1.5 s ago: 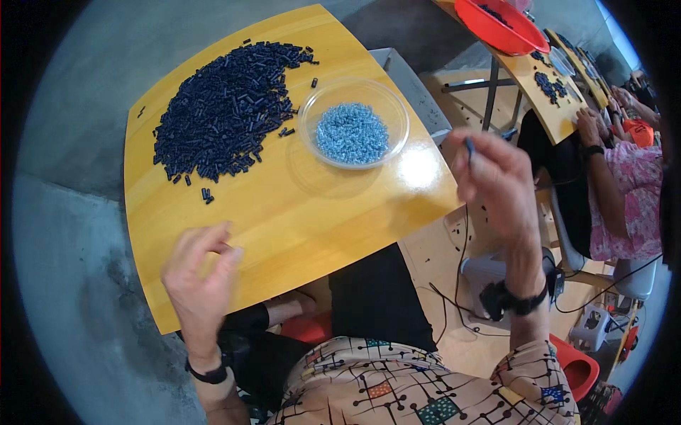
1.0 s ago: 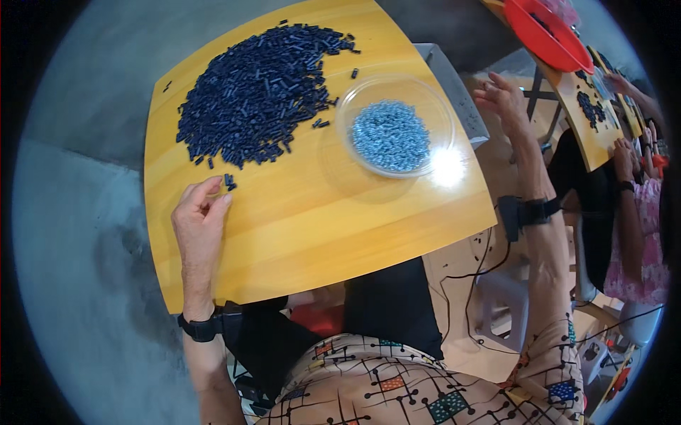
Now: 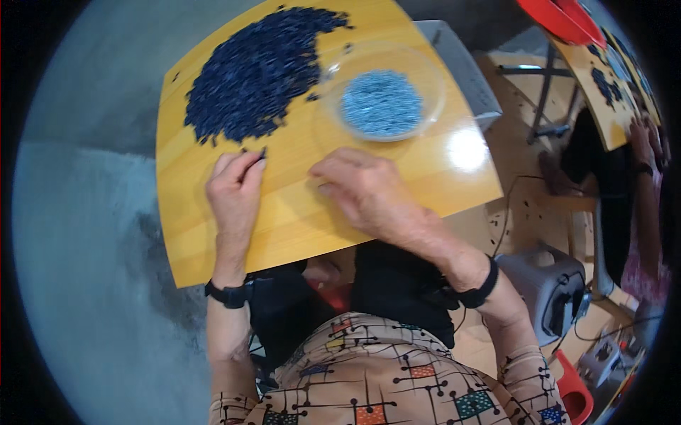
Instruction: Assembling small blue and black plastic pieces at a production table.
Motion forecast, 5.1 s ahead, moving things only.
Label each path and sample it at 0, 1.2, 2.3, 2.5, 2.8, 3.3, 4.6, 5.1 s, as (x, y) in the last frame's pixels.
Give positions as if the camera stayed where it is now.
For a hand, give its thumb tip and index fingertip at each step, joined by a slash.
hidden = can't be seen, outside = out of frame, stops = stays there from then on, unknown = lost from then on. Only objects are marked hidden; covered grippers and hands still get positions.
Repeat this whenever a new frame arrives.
small black plastic plug: (263, 154) (276, 152) (270, 171) (270, 171) (270, 171) (270, 171) hidden hidden
dark plastic sleeve: hidden (246, 151) (246, 151) (249, 149) (254, 146) (261, 141) hidden (267, 157)
left hand: (259, 164)/(254, 157) (272, 169)/(266, 160) (218, 148)/(219, 138) (234, 147)/(236, 141) (254, 152)/(254, 147) (269, 142)/(270, 134) (273, 166)/(275, 145) (273, 161)/(275, 152)
right hand: (332, 189)/(323, 174) (287, 149)/(288, 143) (259, 147)/(260, 135) (258, 147)/(261, 138) (263, 142)/(267, 136) (288, 172)/(295, 166) (281, 154)/(286, 144) (272, 153)/(273, 131)

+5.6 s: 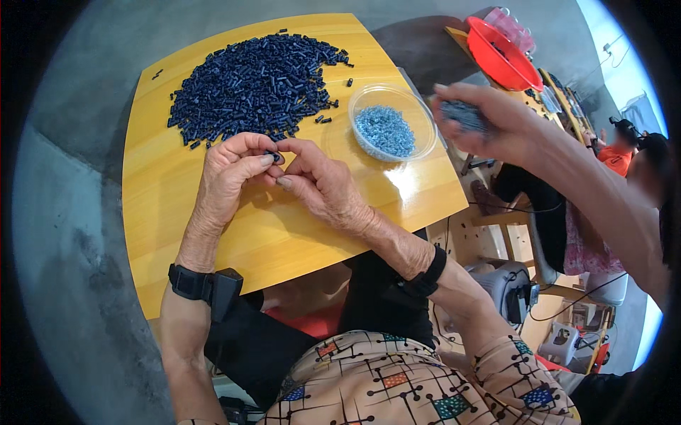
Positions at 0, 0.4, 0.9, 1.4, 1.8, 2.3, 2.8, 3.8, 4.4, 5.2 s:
dark plastic sleeve: (273, 156) (269, 153) (270, 158) (271, 152) (275, 155) (277, 160) (278, 161) (280, 171) (288, 174) (292, 175)
tiny light blue insert: hidden hidden hidden hidden (391, 112) (299, 170) (299, 169) (299, 178) (305, 182) (295, 179)
left hand: (266, 155)/(275, 147) (265, 152)/(276, 144) (266, 153)/(271, 147) (273, 155)/(279, 148) (279, 161)/(282, 148) (285, 170)/(282, 154) (284, 174)/(282, 155) (267, 158)/(271, 155) (275, 165)/(279, 159) (285, 169)/(282, 163)
right hand: (286, 182)/(285, 148) (287, 183)/(285, 151) (371, 148)/(365, 137) (385, 127)/(385, 119) (397, 111)/(393, 111) (307, 164)/(297, 160) (305, 165)/(295, 164) (304, 175)/(290, 167) (309, 180)/(295, 168) (303, 171)/(297, 154)

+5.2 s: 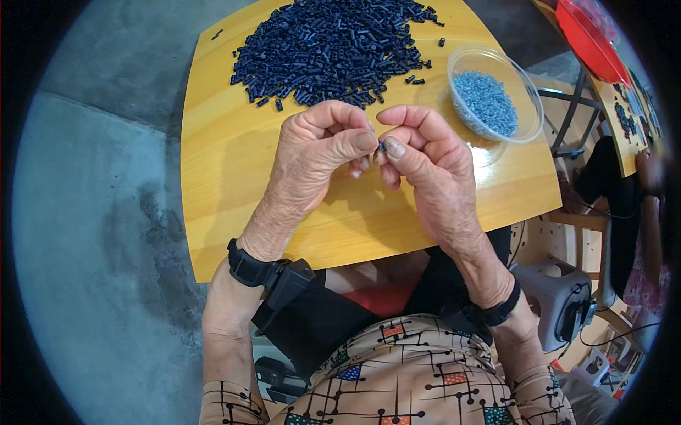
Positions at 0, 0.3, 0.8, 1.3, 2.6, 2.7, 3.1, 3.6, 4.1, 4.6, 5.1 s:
small black plastic plug: hidden hidden hidden (374, 193) (357, 202) (360, 203) (363, 210) (356, 220) (366, 243) (387, 268) (379, 203)
dark plastic sleeve: (378, 143) (381, 143) (386, 146) hidden (372, 185) (374, 189) (374, 202) (370, 211) (371, 240) (389, 267) (382, 201)
left hand: (370, 134)/(366, 126) (379, 148)/(374, 134) (384, 152)/(385, 141) (371, 201)/(372, 196) (348, 209)/(345, 198) (350, 210)/(348, 198) (354, 217)/(349, 206) (353, 228)/(345, 219) (357, 248)/(348, 239) (369, 277)/(373, 266) (371, 213)/(367, 198)
right hand: (392, 139)/(384, 117) (397, 138)/(387, 128) (395, 136)/(389, 129) (383, 178)/(377, 170) (386, 181)/(367, 173) (388, 185)/(369, 178) (384, 197)/(369, 192) (383, 202)/(370, 204) (385, 225)/(373, 228) (398, 258)/(379, 266) (388, 198)/(378, 198)

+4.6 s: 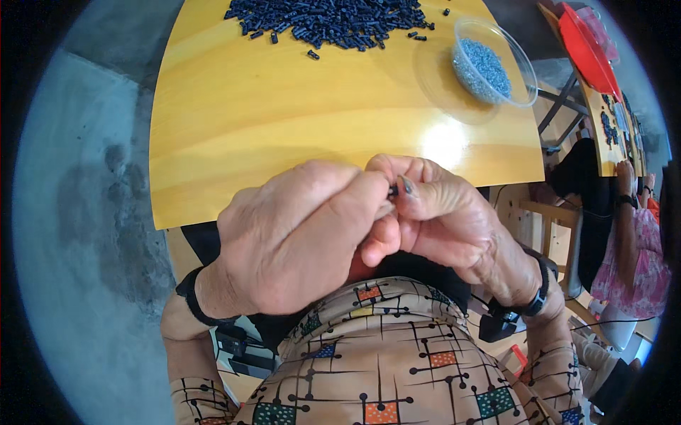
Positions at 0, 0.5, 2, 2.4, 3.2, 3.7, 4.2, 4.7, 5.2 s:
small black plastic plug: (392, 191) (375, 134) hidden hidden hidden hidden hidden (338, 145) (348, 160)
dark plastic sleeve: (395, 190) (379, 133) hidden hidden hidden hidden hidden (340, 144) (352, 160)
left hand: (368, 204)/(381, 182) (364, 146)/(365, 125) (327, 159)/(332, 150) (332, 157)/(332, 149) (333, 156)/(340, 141) (337, 160)/(334, 145) (332, 154)/(328, 130) (328, 152)/(324, 145) (340, 166)/(334, 157)
right hand: (405, 181)/(380, 191) (386, 130)/(374, 131) (301, 41)/(279, 47) (321, 40)/(287, 53) (329, 39)/(297, 57) (303, 53)/(283, 75) (287, 63)/(277, 77) (367, 23)/(304, 37) (417, 43)/(335, 45)

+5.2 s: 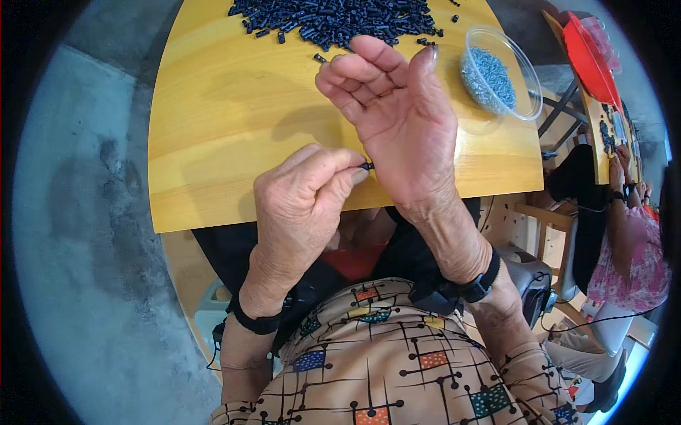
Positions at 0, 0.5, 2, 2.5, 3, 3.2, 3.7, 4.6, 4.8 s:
small black plastic plug: (366, 166) hidden (418, 231) hidden hidden hidden (537, 88) hidden hidden
dark plastic sleeve: (369, 166) hidden (418, 231) hidden hidden hidden (537, 88) hidden hidden
left hand: (357, 171)/(352, 162) (352, 199)/(353, 195) (408, 235)/(421, 220) (441, 228)/(449, 222) (455, 229)/(466, 217) (473, 228)/(493, 202) (297, 71)/(297, 52) (322, 59)/(321, 55) (324, 62)/(321, 56)
right hand: (442, 54)/(359, 48) (452, 91)/(350, 75) (419, 240)/(400, 235) (453, 240)/(435, 233) (462, 230)/(443, 230) (492, 217)/(473, 219) (557, 91)/(547, 83) (404, 77)/(402, 60) (382, 58)/(384, 46)

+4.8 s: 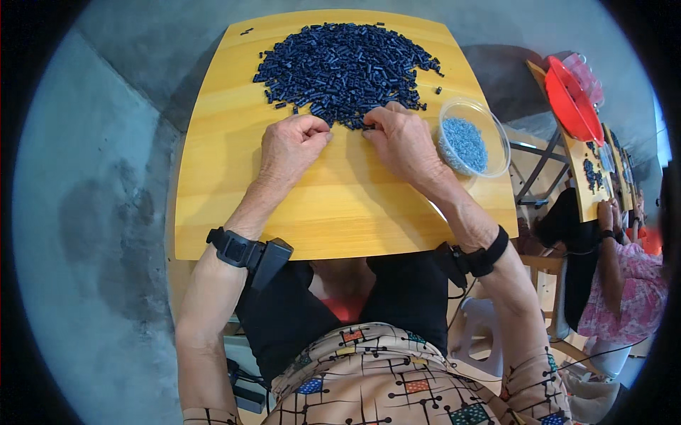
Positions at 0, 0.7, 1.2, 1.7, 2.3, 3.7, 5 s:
left hand: (326, 137)/(324, 131) (321, 136)/(324, 128) (348, 131)/(347, 124) (361, 136)/(358, 132) (275, 82)/(273, 82) (288, 117)/(289, 112) (355, 141)/(351, 134)
right hand: (372, 134)/(374, 123) (384, 157)/(384, 149) (382, 172)/(382, 161) (386, 173)/(384, 163) (390, 148)/(389, 127) (389, 145)/(389, 128) (383, 159)/(383, 143)

